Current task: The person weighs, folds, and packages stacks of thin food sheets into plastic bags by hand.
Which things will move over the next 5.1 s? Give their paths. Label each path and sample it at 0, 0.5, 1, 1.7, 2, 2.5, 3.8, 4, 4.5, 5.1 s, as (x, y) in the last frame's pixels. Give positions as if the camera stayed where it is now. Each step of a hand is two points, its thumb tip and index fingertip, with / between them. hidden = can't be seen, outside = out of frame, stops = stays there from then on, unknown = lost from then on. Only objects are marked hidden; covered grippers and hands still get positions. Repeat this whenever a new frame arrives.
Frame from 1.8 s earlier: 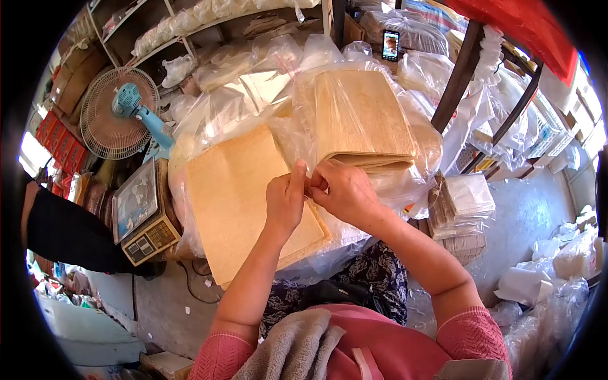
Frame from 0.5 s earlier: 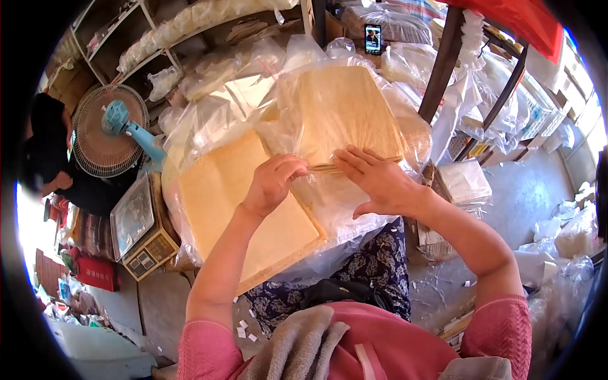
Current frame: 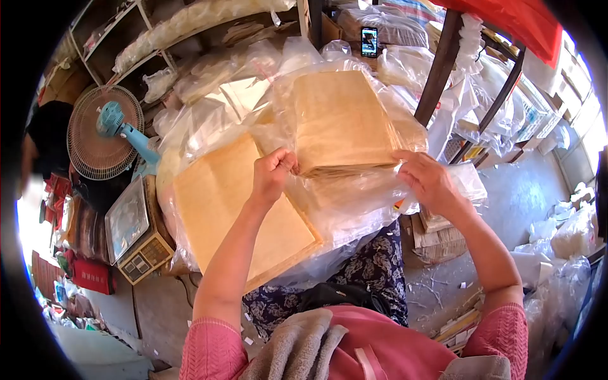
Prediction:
folded stack of yellow food sheets: (342, 122) (344, 120) (344, 120) (340, 136) (342, 137) (345, 147) hidden hidden hidden hidden
clear plastic bag: (336, 122) (340, 119) (339, 116) (337, 132) (340, 134) (344, 141) hidden hidden hidden hidden
stack of yellow food sheets: (237, 209) (237, 209) (237, 209) (237, 209) (237, 209) (237, 209) (237, 209) (237, 209) (233, 219) (219, 219)
left hand: (294, 155)/(295, 166) (294, 152)/(295, 166) (296, 151)/(297, 167) (288, 173)/(294, 185) (288, 171)/(292, 185) (286, 178)/(295, 187) (304, 263)/(307, 256) (209, 268)/(209, 263) (203, 283)/(213, 275) (185, 279)/(197, 264)
right hand: (405, 176)/(405, 171) (396, 144)/(405, 145) (390, 125)/(399, 132) (393, 154)/(392, 162) (323, 210)/(318, 188) (384, 169)/(400, 147) (447, 192)/(446, 190) (410, 188)/(408, 182) (252, 288)/(232, 251) (248, 276)/(230, 251)

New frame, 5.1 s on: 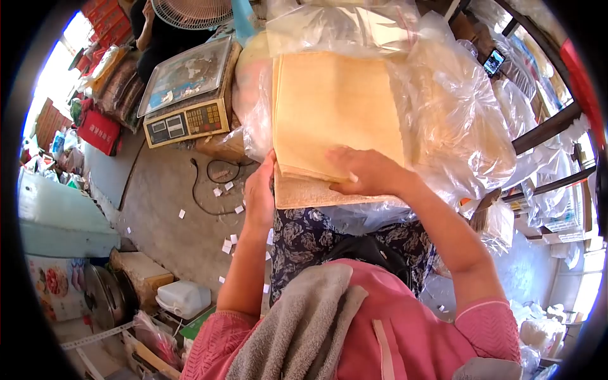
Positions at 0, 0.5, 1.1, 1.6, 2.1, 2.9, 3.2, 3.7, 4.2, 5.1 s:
stack of yellow food sheets: (334, 116) (328, 89) (349, 149) (211, 56) (190, 77) (171, 86) (176, 80) (210, 90) (325, 112) (328, 120)
left hand: (265, 158)/(282, 149) (313, 183)/(302, 155) (296, 146)/(300, 137) (166, 90)/(168, 82) (168, 101)/(168, 103) (244, 157)/(241, 149) (197, 113)/(203, 116) (195, 130)/(200, 125) (221, 173)/(230, 157) (294, 168)/(289, 153)
right hand: (339, 190)/(330, 155) (357, 123)/(354, 106) (366, 222)/(354, 200) (369, 158)/(349, 114) (372, 183)/(366, 157) (316, 207)/(305, 171) (317, 200)/(310, 171) (275, 96)/(279, 95) (389, 123)/(380, 107) (298, 179)/(285, 147)

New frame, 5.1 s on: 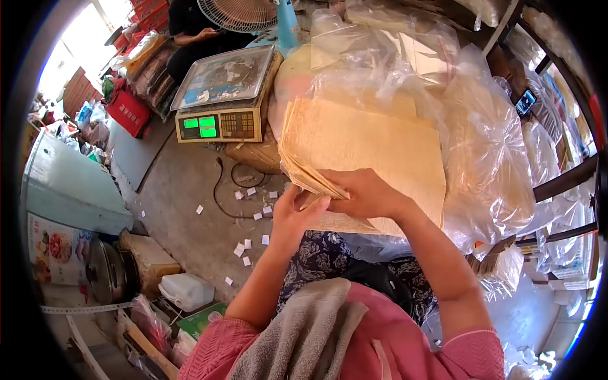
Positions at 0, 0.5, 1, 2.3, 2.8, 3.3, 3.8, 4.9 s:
stack of yellow food sheets: (366, 157) (369, 159) (388, 126) (413, 101) (365, 178) (392, 123) (431, 116) (432, 173)
left hand: (325, 197)/(321, 180) (323, 200)/(322, 185) (299, 204)/(298, 197) (300, 162)/(320, 152) (295, 166)/(296, 156) (259, 154)/(254, 143) (402, 186)/(401, 147) (399, 135)/(385, 114)
right hand: (327, 208)/(318, 173) (335, 203)/(330, 182) (412, 126)/(417, 141) (422, 141)/(415, 110) (345, 237)/(352, 190) (488, 154)/(487, 143) (429, 168)/(443, 143) (468, 179)/(466, 159)

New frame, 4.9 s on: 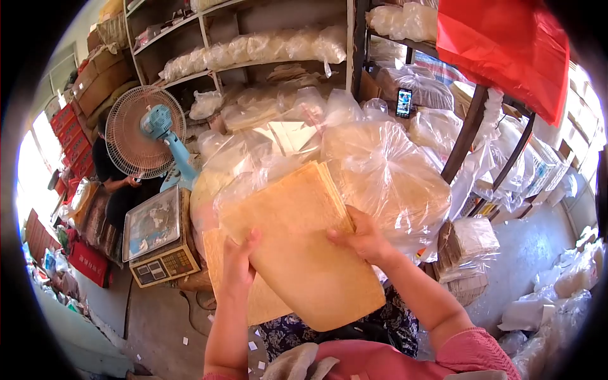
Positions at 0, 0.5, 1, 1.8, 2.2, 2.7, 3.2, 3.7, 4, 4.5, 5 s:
stack of yellow food sheets: (299, 245) (338, 244) (395, 180) (387, 179) (386, 176) (389, 176) (405, 182) stops
clear plastic bag: hidden hidden hidden hidden (280, 142) (288, 132) (348, 103) (378, 180) (386, 181) (389, 181) (361, 207)
left hand: (259, 235)/(253, 221) (327, 278)/(322, 264) (274, 184)/(255, 166) (301, 174)/(298, 177) (284, 162)/(271, 157) (265, 142)/(262, 144) (307, 116)/(311, 111) (331, 204)/(339, 202) (356, 206)/(366, 197) (409, 222)/(404, 205) (376, 238)/(368, 216)
right hand: (329, 233)/(327, 215) (368, 224)/(365, 210) (415, 162)/(407, 161) (406, 166)/(406, 169) (405, 164)/(404, 166) (406, 164)/(407, 168) (431, 140)/(428, 144) (426, 194)/(423, 199) (425, 204)/(427, 210) (421, 204)/(432, 220) (406, 207)/(401, 214)

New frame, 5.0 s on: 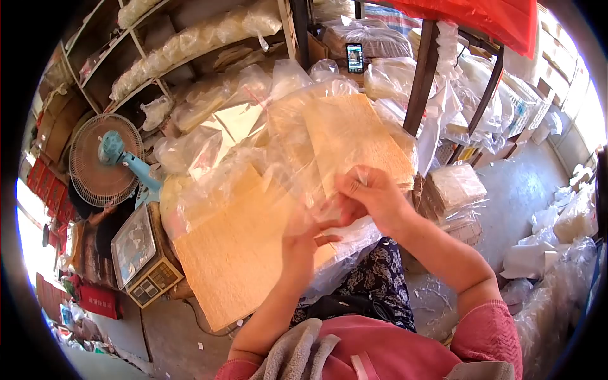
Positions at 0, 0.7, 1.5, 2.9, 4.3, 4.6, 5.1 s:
stack of yellow food sheets: (357, 142) (357, 142) (373, 182) (384, 230) (356, 199) (357, 191) (358, 186)
clear plastic bag: (290, 190) (294, 164) (238, 95) (354, 153) (358, 178) (355, 174) (351, 176)
left hand: (316, 220)/(308, 195) (268, 158)/(271, 147) (253, 104)/(255, 77) (369, 139)/(367, 139) (317, 228)/(328, 221) (337, 227)/(336, 216) (335, 219)/(341, 214)
right hand: (339, 181)/(338, 188) (407, 152)/(413, 153) (404, 182)/(396, 181) (409, 212)/(402, 192) (389, 194)/(383, 182) (410, 190)/(402, 181) (395, 234)/(388, 224)

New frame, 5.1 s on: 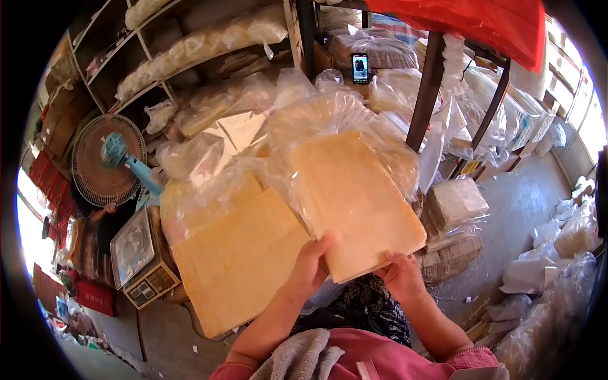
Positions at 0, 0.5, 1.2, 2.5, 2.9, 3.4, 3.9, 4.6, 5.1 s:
stack of yellow food sheets: (356, 204) (342, 192) (328, 150) (318, 156) stops
clear plastic bag: (350, 195) (336, 191) (324, 155) stops
stack of yellow food sheets: (242, 261) (242, 261) (247, 259) (215, 271) (204, 220) (207, 216) (217, 210) (261, 251) (358, 240)
left hand: (332, 237)/(338, 231) (346, 271)/(351, 275) (195, 278)/(182, 271) (133, 333)/(115, 319) (145, 290)/(140, 282) (230, 255)/(213, 240) (240, 262)/(227, 231) (223, 238)/(221, 221) (355, 277)/(340, 250)
right hand: (392, 253)/(385, 242) (376, 237)/(373, 228) (364, 195)/(355, 171) (309, 253)/(314, 208) (289, 221)/(286, 219) (254, 250)/(240, 223) (251, 273)/(240, 225) (291, 240)/(293, 217) (404, 217)/(403, 199)

